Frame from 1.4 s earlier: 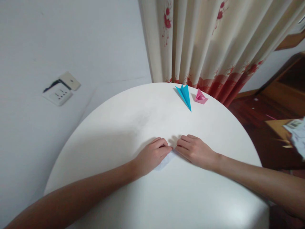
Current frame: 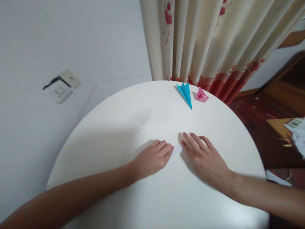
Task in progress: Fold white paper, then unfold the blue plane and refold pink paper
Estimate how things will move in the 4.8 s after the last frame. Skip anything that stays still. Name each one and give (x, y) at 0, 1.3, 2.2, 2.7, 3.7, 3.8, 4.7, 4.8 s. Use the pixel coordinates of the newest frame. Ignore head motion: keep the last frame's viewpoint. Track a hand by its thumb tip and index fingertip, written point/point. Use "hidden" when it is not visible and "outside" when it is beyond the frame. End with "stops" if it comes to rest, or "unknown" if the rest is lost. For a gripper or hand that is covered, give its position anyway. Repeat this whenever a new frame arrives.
left hand: (169, 154)/(173, 151) (171, 148)/(173, 149) (175, 145)/(174, 150) stops
right hand: (195, 154)/(180, 143) (182, 145)/(183, 148) (186, 146)/(184, 149) (183, 147)/(183, 149) (188, 154)/(182, 150) (191, 153)/(183, 149) (188, 154)/(182, 153) (188, 154)/(181, 153)

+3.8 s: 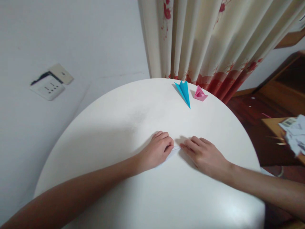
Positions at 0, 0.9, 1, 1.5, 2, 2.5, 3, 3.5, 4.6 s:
white folded paper: (168, 156) (167, 157) (167, 157) (167, 157) (166, 158) (166, 158) (168, 157) (162, 158) (160, 159)
left hand: (173, 145)/(171, 149) (172, 146)/(171, 150) (172, 145)/(171, 150) (172, 146)/(173, 148) (175, 148)/(176, 149) (175, 151)/(174, 151) (176, 150)/(176, 151) (168, 152)/(169, 152) (154, 164)/(161, 161)
right hand: (189, 152)/(181, 148) (186, 153)/(180, 152) (186, 153)/(179, 152) (188, 153)/(179, 151) (189, 153)/(180, 152) (189, 153)/(180, 151) (187, 155)/(181, 150) (187, 158)/(187, 159) (187, 158)/(189, 162)

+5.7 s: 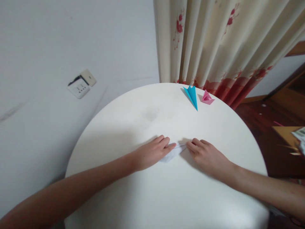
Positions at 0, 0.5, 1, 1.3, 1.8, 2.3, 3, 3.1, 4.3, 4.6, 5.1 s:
left hand: (166, 151)/(176, 146) (166, 153)/(174, 146) (166, 154)/(173, 147) (157, 155)/(162, 151) (183, 178)/(177, 146) (159, 175)/(156, 149) (170, 170)/(172, 149) (170, 169)/(172, 149) (168, 162)/(173, 149) (166, 159)/(173, 151) (166, 154)/(168, 157)
right hand: (193, 154)/(195, 157) (194, 153)/(191, 154) (173, 169)/(174, 144) (173, 169)/(174, 144) (176, 165)/(173, 144) (177, 164)/(174, 144) (182, 162)/(181, 142) (187, 160)/(189, 139) (180, 157)/(176, 153) (177, 158)/(176, 155) (177, 152)/(179, 155)

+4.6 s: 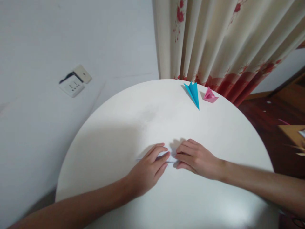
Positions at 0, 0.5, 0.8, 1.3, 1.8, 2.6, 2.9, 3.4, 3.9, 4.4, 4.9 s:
white folded paper: (165, 156) (167, 157) (169, 157) (170, 155) (168, 156) (171, 157) (171, 157) (171, 156) (172, 157) (171, 156) (168, 158)
left hand: (166, 164)/(172, 155) (165, 159)/(167, 163) (165, 162)/(170, 158) (168, 160)/(171, 159) (179, 157)/(178, 160) (177, 154)/(176, 157) (177, 154)/(176, 157) (176, 154)/(182, 152) (179, 154)/(183, 156) (179, 154)/(178, 160) (171, 155)/(177, 154)
right hand: (177, 164)/(176, 160) (177, 157)/(179, 160) (182, 156)/(181, 158) (181, 157)/(180, 158) (182, 155)/(182, 158) (189, 152)/(190, 155) (189, 151)/(191, 154) (198, 149)/(194, 148) (189, 172)/(186, 149) (177, 180)/(180, 148) (172, 190)/(176, 151)

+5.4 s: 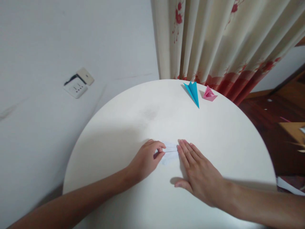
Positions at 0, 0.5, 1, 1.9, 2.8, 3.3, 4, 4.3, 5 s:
white folded paper: (166, 153) (163, 152) (166, 153) (167, 153) (164, 153) (166, 155) (163, 151) (167, 152) (175, 144)
left hand: (162, 151)/(165, 148) (182, 171)/(180, 148) (161, 179)/(161, 154) (174, 173)/(176, 150) (152, 167)/(151, 145) (157, 160)/(167, 154) (155, 160)/(165, 146) (159, 148)/(151, 158) (169, 161)/(174, 141)
right hand: (173, 184)/(177, 148) (174, 180)/(175, 149) (173, 184)/(176, 149) (184, 165)/(185, 142) (178, 171)/(182, 145) (180, 162)/(171, 150) (181, 151)/(174, 146) (180, 147)/(184, 156) (181, 151)/(179, 136)

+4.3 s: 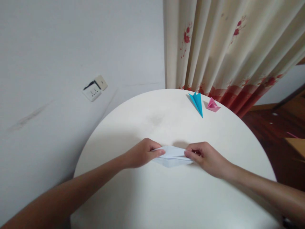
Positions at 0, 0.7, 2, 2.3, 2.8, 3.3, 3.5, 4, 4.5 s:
white folded paper: (172, 156) (179, 150) (171, 154) (172, 156) (172, 158) stops
left hand: (165, 152)/(156, 161) (173, 166)/(178, 147) (171, 148)/(173, 143) (171, 150)/(173, 150) (170, 152)/(172, 153) (171, 154)/(174, 153) (171, 154)/(173, 155) (176, 151)/(180, 150) (176, 150)/(180, 150)
right hand: (184, 152)/(188, 162) (185, 157)/(183, 143) (184, 176)/(181, 152) (187, 174)/(184, 152) (188, 171)/(182, 153) (184, 148)/(182, 149) (186, 149)/(183, 152) (185, 146)/(184, 149) (189, 147)/(187, 149)

